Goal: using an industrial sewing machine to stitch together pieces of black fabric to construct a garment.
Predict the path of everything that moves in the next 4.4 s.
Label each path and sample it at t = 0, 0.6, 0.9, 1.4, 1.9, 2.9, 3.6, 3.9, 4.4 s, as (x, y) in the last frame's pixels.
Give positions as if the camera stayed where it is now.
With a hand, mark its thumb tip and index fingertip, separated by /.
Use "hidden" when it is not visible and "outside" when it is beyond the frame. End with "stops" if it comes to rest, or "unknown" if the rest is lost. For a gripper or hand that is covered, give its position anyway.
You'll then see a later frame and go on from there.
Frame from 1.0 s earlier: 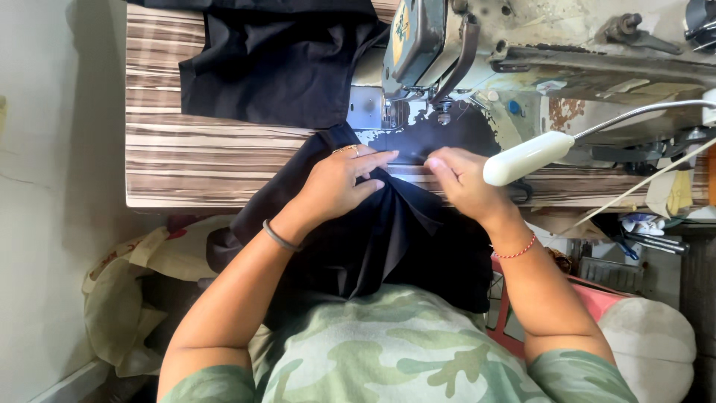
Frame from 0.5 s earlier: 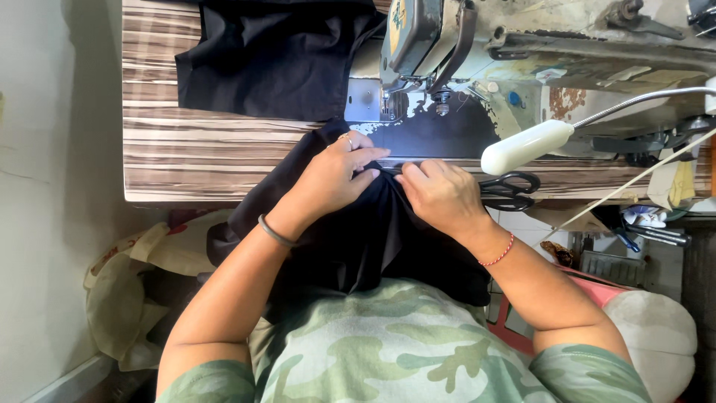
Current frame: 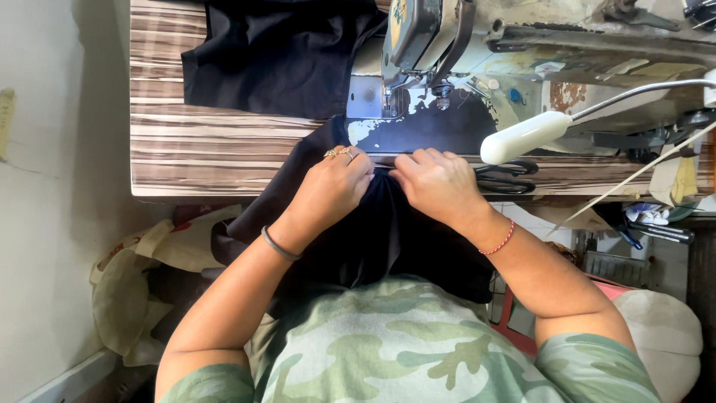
black-handled scissors: (470, 172) (477, 175) (447, 200) (450, 204) (449, 209) (441, 216) (499, 164) (494, 172) (494, 172)
black fabric panel with sleeve: (285, 58) (285, 58) (276, 51) (280, 115) (283, 121) (280, 127) (277, 99) (255, 100) (208, 119)
bunched black fabric piece: (364, 229) (362, 229) (355, 235) (350, 259) (351, 260) (352, 262) (359, 252) stops
left hand: (368, 170)/(362, 174) (365, 154)/(356, 143) (355, 138)/(334, 129) (376, 224)/(370, 172) (370, 226)/(366, 174) (373, 236)/(376, 168) (323, 201)/(308, 176) (259, 207)/(273, 185) (95, 209)/(127, 209)
right hand: (395, 169)/(407, 169) (404, 162)/(418, 164) (378, 197)/(393, 189) (383, 197)/(386, 190) (375, 200)/(376, 193) (378, 223)/(385, 232) (431, 127)/(423, 118) (356, 134)/(336, 128) (293, 198)/(279, 188)

